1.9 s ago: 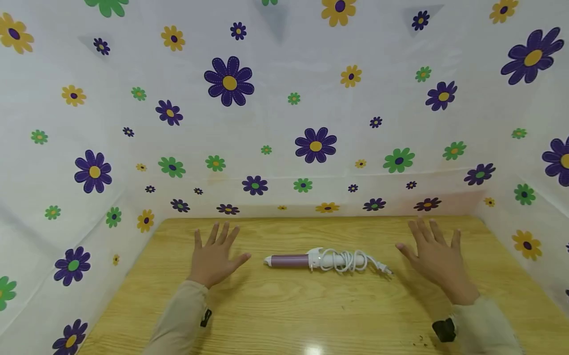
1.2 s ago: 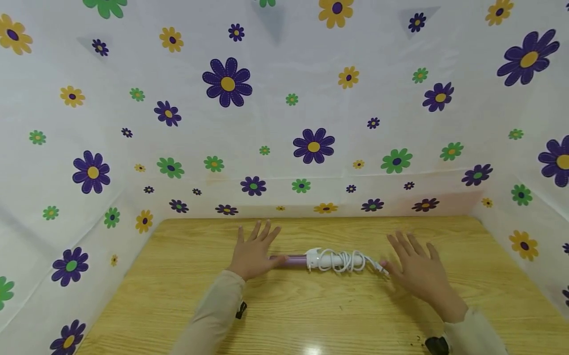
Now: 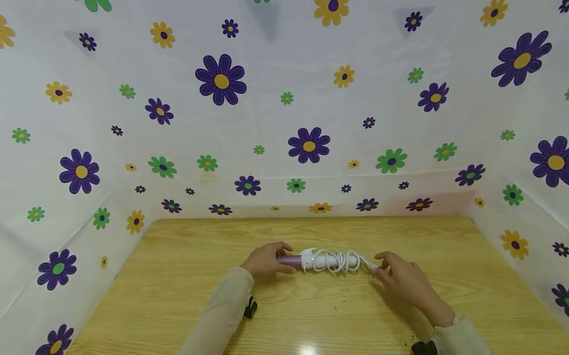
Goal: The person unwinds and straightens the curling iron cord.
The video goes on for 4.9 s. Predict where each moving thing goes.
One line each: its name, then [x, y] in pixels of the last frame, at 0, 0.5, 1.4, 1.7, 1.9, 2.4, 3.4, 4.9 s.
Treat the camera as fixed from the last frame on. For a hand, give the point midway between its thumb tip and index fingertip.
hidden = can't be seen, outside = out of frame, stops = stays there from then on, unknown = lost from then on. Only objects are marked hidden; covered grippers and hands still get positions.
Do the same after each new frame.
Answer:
purple and white curling iron with cord: [312, 260] [313, 261] [313, 259] [309, 252] [306, 251] [299, 256] [288, 258] [285, 260]
left hand: [296, 258] [293, 262] [292, 261] [289, 256] [286, 257] [278, 261] [266, 265] [264, 266]
right hand: [371, 262] [371, 268] [373, 260] [377, 243] [375, 241] [365, 246] [358, 245] [355, 247]

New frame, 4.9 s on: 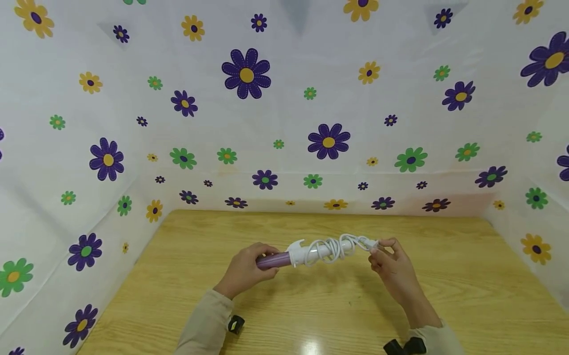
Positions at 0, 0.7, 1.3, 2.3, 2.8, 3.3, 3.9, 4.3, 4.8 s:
right hand: [373, 244] [363, 250] [361, 249] [364, 246] [358, 254] [360, 249] [357, 250] [354, 251] [346, 252]

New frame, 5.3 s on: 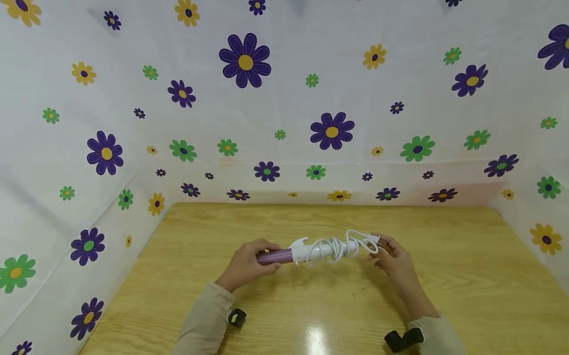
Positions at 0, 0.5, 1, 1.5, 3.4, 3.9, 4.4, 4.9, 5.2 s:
purple and white curling iron with cord: [303, 252] [301, 252] [298, 248] [296, 246] [289, 248] [286, 246] [278, 238] stops
left hand: [284, 255] [280, 256] [279, 253] [276, 252] [268, 252] [265, 250] [258, 245] stops
right hand: [369, 238] [383, 238] [388, 246] [385, 256] [450, 239] [478, 240] [480, 251] [470, 254] [460, 262]

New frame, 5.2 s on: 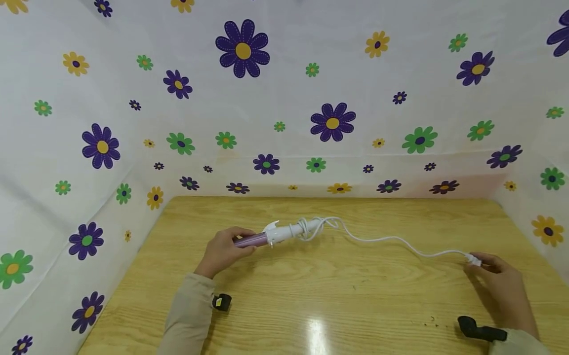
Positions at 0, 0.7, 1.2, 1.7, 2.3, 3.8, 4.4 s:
purple and white curling iron with cord: [278, 234] [281, 237] [282, 239] [283, 240] [286, 242] [290, 248] [287, 244]
left hand: [258, 239] [261, 242] [262, 243] [263, 243] [266, 245] stops
right hand: [461, 254] [450, 257] [453, 256] [475, 250] [477, 238] [347, 228] [346, 228]

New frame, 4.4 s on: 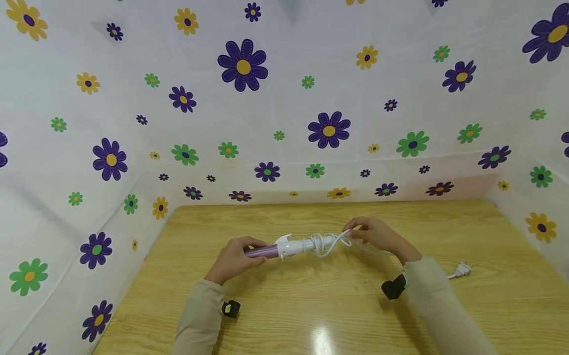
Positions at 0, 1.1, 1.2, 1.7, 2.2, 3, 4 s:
purple and white curling iron with cord: [289, 248] [283, 239] [283, 239] [287, 248] [283, 244] stops
left hand: [269, 251] [264, 244] [264, 245] [267, 252] [263, 248] stops
right hand: [345, 230] [352, 237] [353, 233] [363, 211] [376, 227] [385, 232] [360, 215]

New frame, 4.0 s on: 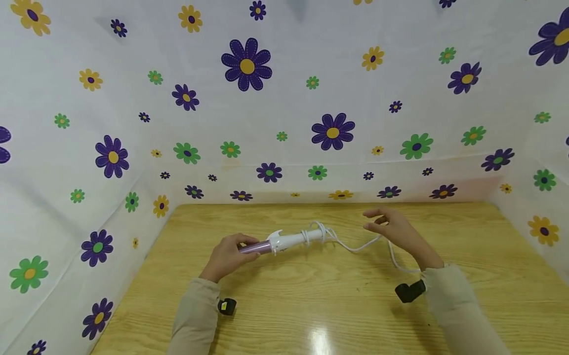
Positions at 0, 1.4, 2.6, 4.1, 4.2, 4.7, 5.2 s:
right hand: [363, 218] [328, 233] [344, 221] [392, 240] [391, 240] [383, 224] [353, 228]

